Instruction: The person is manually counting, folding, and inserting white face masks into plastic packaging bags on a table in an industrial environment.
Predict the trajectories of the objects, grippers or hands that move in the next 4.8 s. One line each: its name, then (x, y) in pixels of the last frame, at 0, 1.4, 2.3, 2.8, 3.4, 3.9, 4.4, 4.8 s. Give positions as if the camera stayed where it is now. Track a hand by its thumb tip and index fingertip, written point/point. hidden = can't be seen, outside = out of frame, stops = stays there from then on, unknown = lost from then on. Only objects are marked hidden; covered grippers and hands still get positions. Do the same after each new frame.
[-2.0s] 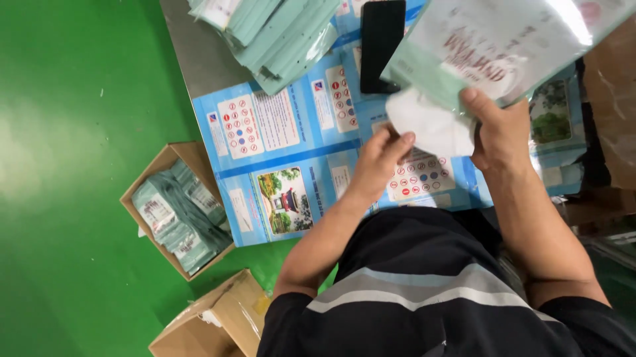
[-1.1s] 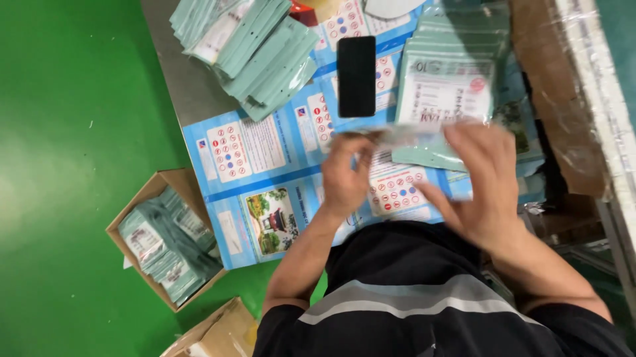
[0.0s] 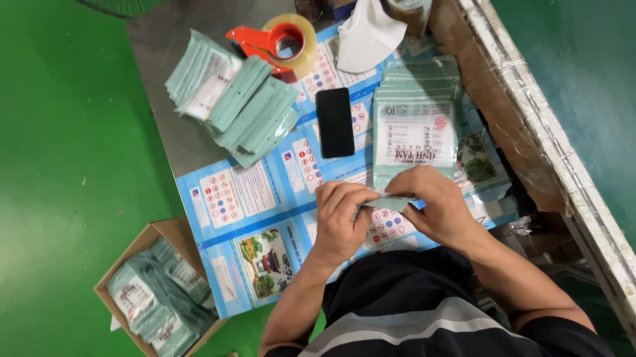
green plastic mask bag: (390, 202) (406, 199) hidden hidden hidden hidden hidden hidden
stack of white face masks: hidden hidden hidden hidden outside (559, 13) (355, 129) (320, 184)
left hand: (370, 205)/(372, 196) (372, 202)/(378, 190) (334, 285)/(305, 276) (457, 353)/(489, 341) (356, 200)/(346, 190) (344, 191)/(338, 182) (363, 190)/(314, 153) (316, 189)/(304, 181)
right hand: (399, 204)/(394, 185) (433, 194)/(422, 184) unknown

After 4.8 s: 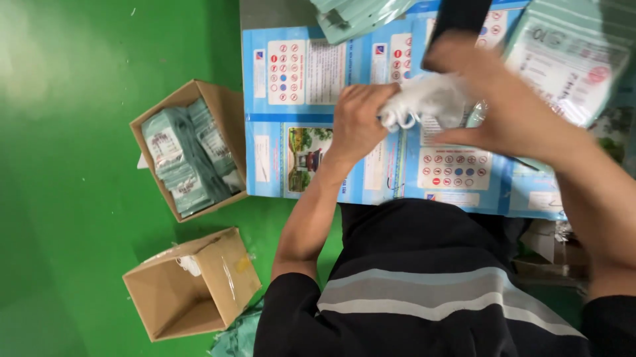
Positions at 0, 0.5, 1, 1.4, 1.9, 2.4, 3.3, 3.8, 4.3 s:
green plastic mask bag: (556, 79) (556, 79) (556, 79) (556, 79) (556, 79) (556, 79) (541, 74) (514, 68) (527, 61)
stack of white face masks: (422, 101) (410, 111) (398, 96) (410, 99) (402, 105) (412, 98) (511, 121) (485, 128) (478, 135)
left hand: (406, 106)/(399, 90) (387, 119)/(389, 94) (386, 120)/(375, 83) (391, 125)/(374, 75) (381, 118)/(373, 89) (389, 119)/(388, 93) (473, 125)/(442, 72) (466, 120)/(458, 112) (458, 116)/(451, 109)
right hand: (444, 137)/(431, 80) (424, 150)/(443, 52) (416, 157)/(434, 52) (415, 132)/(433, 62) (394, 130)/(436, 58) (406, 119)/(423, 93) (513, 140)/(521, 131) (544, 93)/(546, 90) (531, 120)/(602, 84)

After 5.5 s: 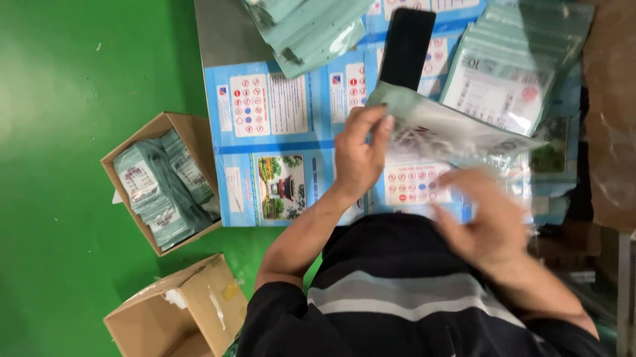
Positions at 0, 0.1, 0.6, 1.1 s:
green plastic mask bag: (452, 127) (439, 127) (438, 161) (437, 170)
left hand: (392, 124)/(391, 112) (410, 137)/(412, 127) (429, 168)/(425, 149) (432, 171)/(428, 162)
right hand: (427, 201)/(442, 178) (445, 160)/(476, 128) (448, 162)/(451, 158) (451, 166)/(454, 161)

